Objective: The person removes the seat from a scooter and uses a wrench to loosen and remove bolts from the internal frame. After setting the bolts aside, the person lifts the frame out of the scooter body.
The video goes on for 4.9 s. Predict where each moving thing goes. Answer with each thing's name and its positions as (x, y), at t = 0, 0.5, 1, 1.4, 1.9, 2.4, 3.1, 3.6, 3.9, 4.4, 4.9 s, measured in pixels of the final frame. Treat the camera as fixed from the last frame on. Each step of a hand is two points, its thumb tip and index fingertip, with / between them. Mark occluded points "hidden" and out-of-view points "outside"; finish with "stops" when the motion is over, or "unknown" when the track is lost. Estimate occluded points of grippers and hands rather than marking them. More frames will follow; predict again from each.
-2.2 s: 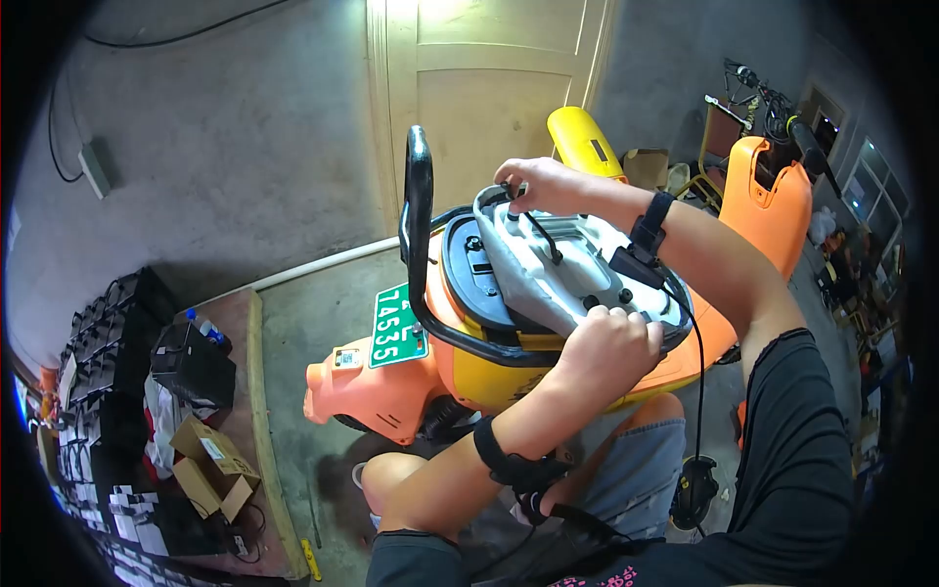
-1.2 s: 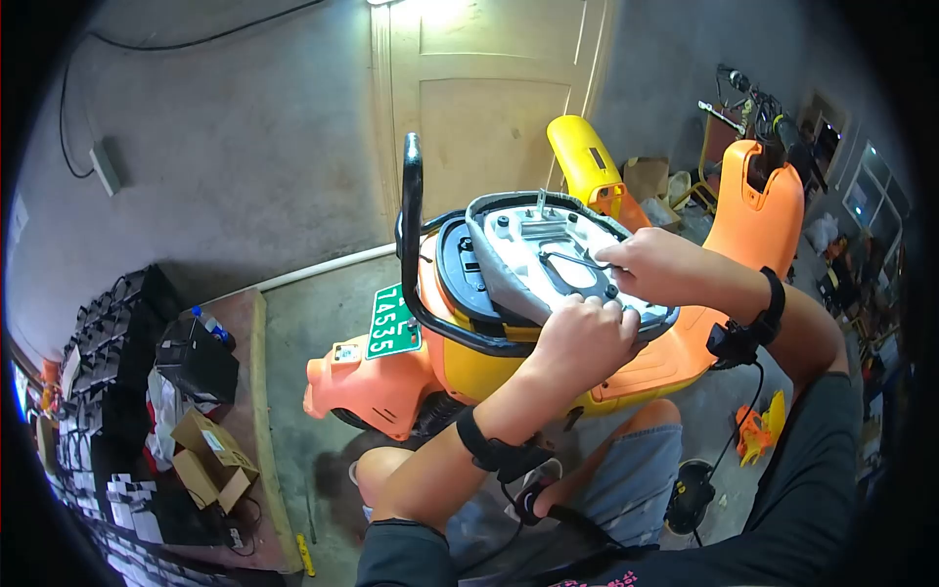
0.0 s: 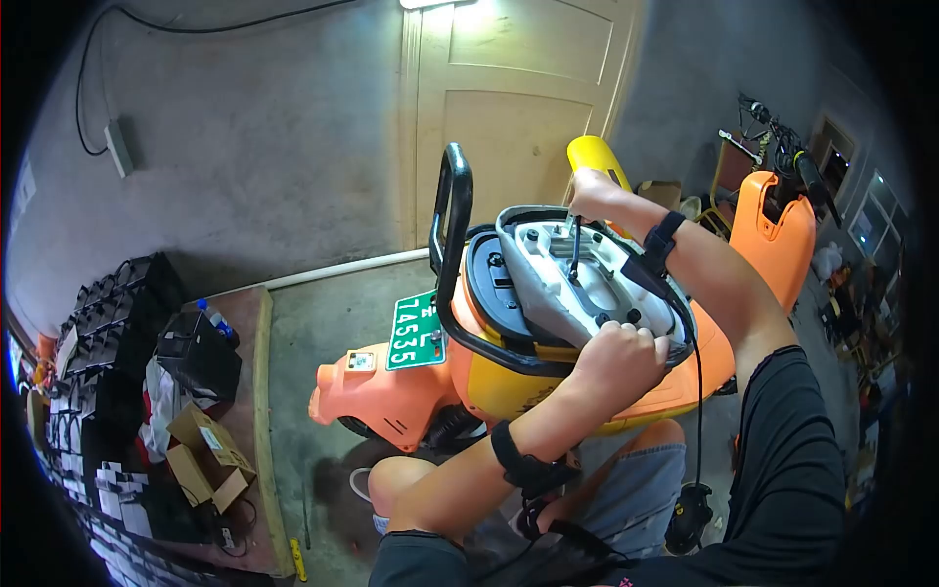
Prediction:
dark L-shaped socket wrench: (577, 239) (572, 248) (544, 245) (551, 270) (610, 286) (607, 270) (584, 254) (574, 245) (573, 248) (566, 257) (554, 270)
right hand: (578, 210)/(581, 206) (569, 212)/(564, 208) (510, 218)/(507, 216) (541, 279)/(529, 274) (643, 298)/(627, 294) (630, 263)/(632, 279) (590, 240)/(600, 242) (567, 217)/(574, 214) (568, 204)/(566, 201) (500, 227)/(489, 222) (542, 291)/(534, 284)

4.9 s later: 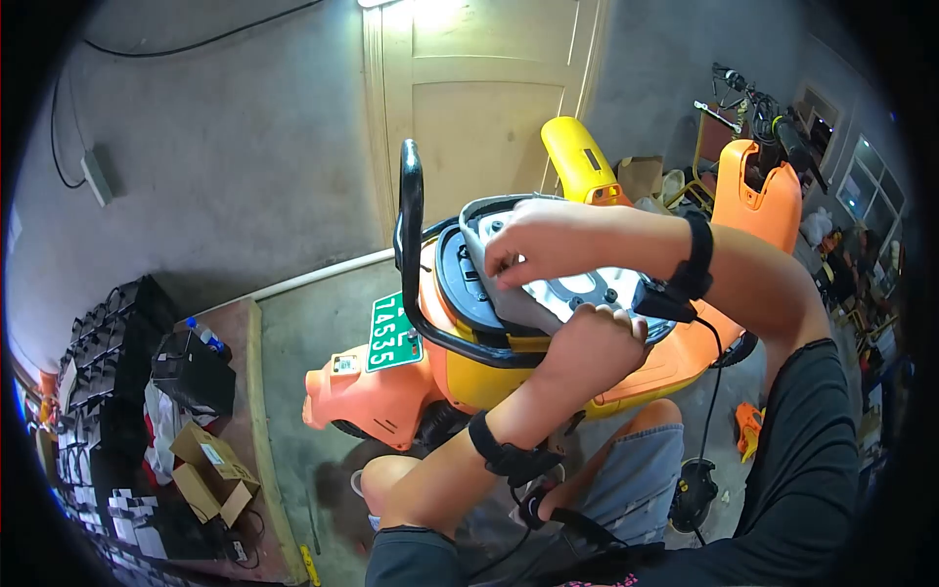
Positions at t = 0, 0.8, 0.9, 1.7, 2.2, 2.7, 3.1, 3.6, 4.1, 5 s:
dark L-shaped socket wrench: (518, 260) (582, 248) (574, 241) (542, 236) (484, 245) (576, 269) (575, 241) (540, 229) (549, 231) (565, 234)
right hand: (507, 283)/(499, 275) (623, 249)/(618, 246) (597, 230)/(597, 228) (532, 196)/(533, 192) (481, 261)/(475, 254) (609, 288)/(594, 278) (595, 223)/(601, 228) (534, 198)/(544, 207) (479, 265)/(490, 256) (582, 209)/(589, 218)

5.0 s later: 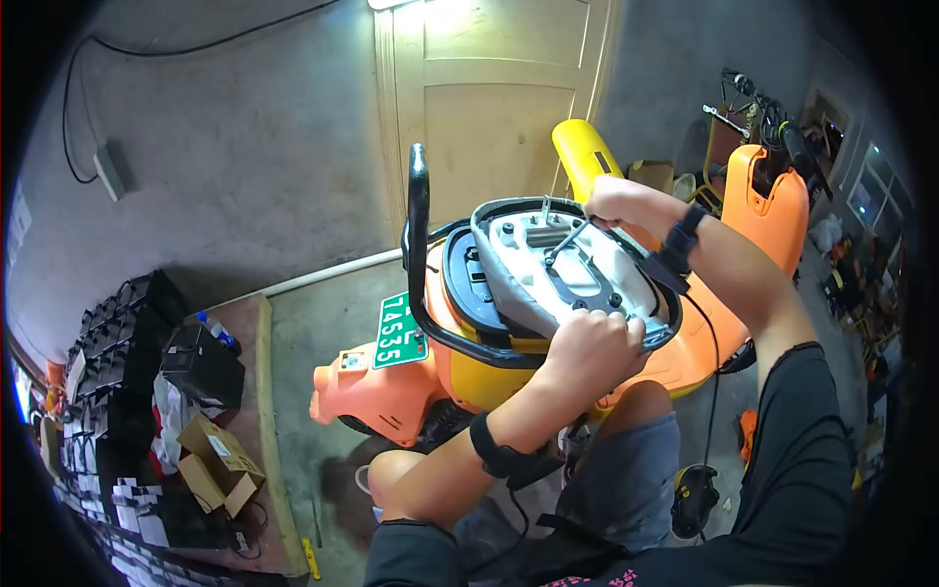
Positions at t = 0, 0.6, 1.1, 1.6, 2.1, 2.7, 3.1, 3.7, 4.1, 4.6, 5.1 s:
dark L-shaped socket wrench: (571, 238) (574, 249) (577, 264) (584, 242) (555, 231) (520, 236) (540, 255) (570, 284) (593, 269) (578, 242) (553, 232)
right hand: (589, 213)/(595, 222) (480, 245)/(480, 238) (602, 267)/(598, 263) (603, 223)/(610, 233) (550, 204)/(549, 205) (485, 223)/(478, 217) (517, 273)/(495, 272) (603, 303)/(582, 298) (636, 286)/(620, 286) (593, 224)/(596, 231) (554, 196)/(545, 200)

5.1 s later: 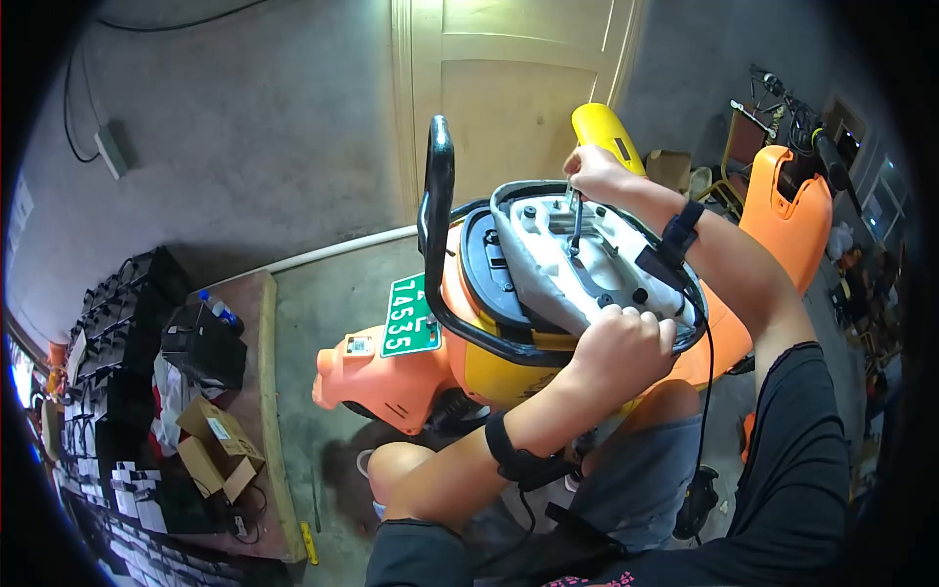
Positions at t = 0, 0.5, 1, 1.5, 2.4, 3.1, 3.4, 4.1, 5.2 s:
grey scooter seat with white underside: (591, 261) (590, 262) (594, 278) (598, 264) (590, 260) (595, 275) (600, 266) (652, 268) (647, 276)
dark L-shaped socket wrench: (578, 219) (559, 213) (542, 249) (619, 259) (574, 220) (546, 243) (619, 225) (727, 284) hidden
left hand: (663, 349)/(645, 341) (661, 345)/(645, 342) (664, 351)/(649, 339) (668, 352)/(647, 337) (662, 344)/(647, 341) (665, 352)/(649, 338) (669, 355)/(648, 338) (683, 337)/(656, 319) (595, 227)/(565, 241)
right hand: (580, 181)/(571, 184) (546, 180)/(535, 168) (540, 263)/(520, 258) (652, 278)/(641, 268) (566, 181)/(572, 164) (542, 254)/(534, 243) (624, 232)/(619, 223) (782, 233)/(772, 227) (704, 271)/(683, 277)

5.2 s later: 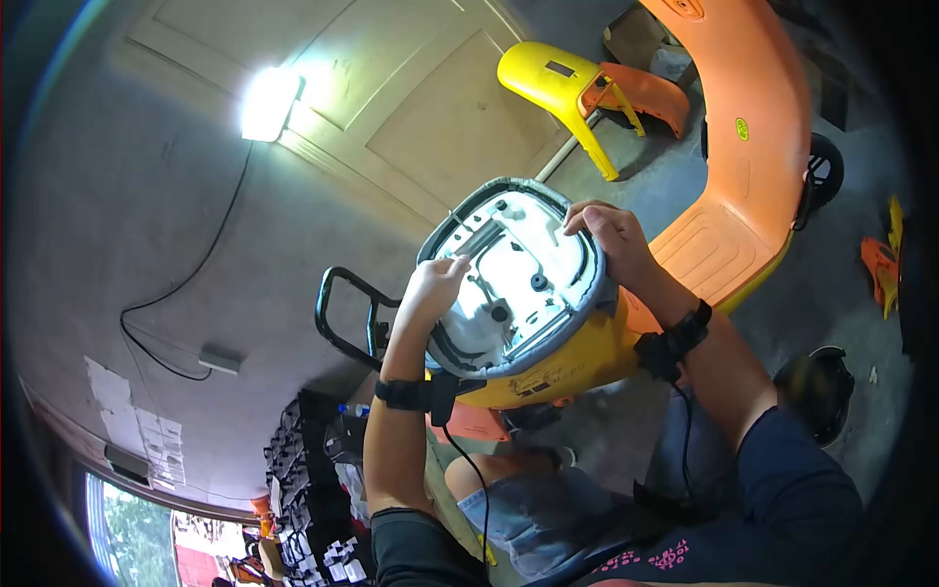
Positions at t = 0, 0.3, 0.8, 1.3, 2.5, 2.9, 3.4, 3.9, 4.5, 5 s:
grey scooter seat with white underside: (509, 276) (510, 275) (508, 277) (504, 277) (515, 273) (543, 239) (540, 243) (524, 263) (499, 280) (501, 279)
small metal bolt: (472, 279) (472, 279) hidden hidden hidden hidden hidden hidden (352, 352) (399, 344)
left hand: (463, 254)/(463, 273) (466, 262)/(458, 283) (478, 277)/(459, 281) (474, 272)/(467, 271) (482, 269)/(462, 279) (490, 275)/(477, 262) (491, 266)/(474, 256) (456, 259)/(457, 256) (345, 345)/(352, 345) (390, 343)/(387, 339)
right hand: (588, 210)/(571, 233) (588, 210)/(572, 234) (588, 210)/(571, 235) (589, 211)/(571, 236) (604, 198)/(585, 223) (632, 172)/(611, 182) (630, 174)/(610, 187) (614, 190)/(601, 214) (593, 206)/(580, 237) (596, 207)/(585, 239)

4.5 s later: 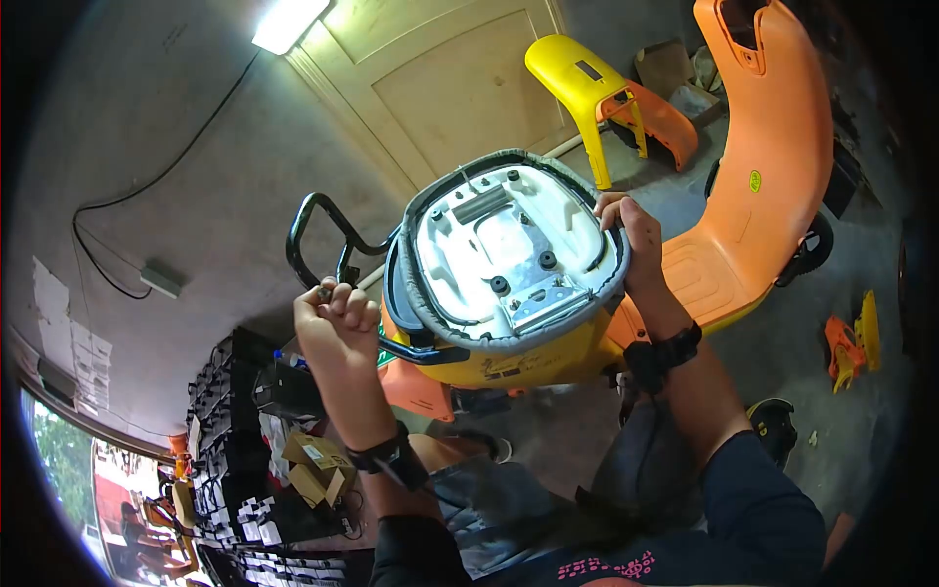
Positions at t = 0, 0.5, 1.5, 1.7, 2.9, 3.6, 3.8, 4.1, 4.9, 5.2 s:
grey scooter seat with white underside: (511, 249) (507, 249) (500, 252) (497, 248) (483, 248) (471, 257) (473, 256) (474, 256) stops
small metal bolt: (326, 292) (378, 295) hidden hidden hidden hidden hidden hidden hidden hidden
left hand: (319, 283)/(327, 284) (370, 291)/(366, 286) (440, 303)/(431, 332) (426, 292)/(419, 323) (397, 279)/(391, 306) (385, 279)/(399, 301) (386, 279)/(402, 301) (388, 282)/(403, 302) (389, 264)/(399, 289) (372, 271)/(382, 295)
right hand: (629, 202)/(606, 228) (632, 203)/(611, 231) (634, 204)/(610, 231) (628, 213)/(607, 241) (596, 233)/(583, 259) (588, 237)/(575, 262) (590, 237)/(576, 260) (588, 235)/(576, 257) (579, 249)/(574, 266) (567, 263)/(565, 271)

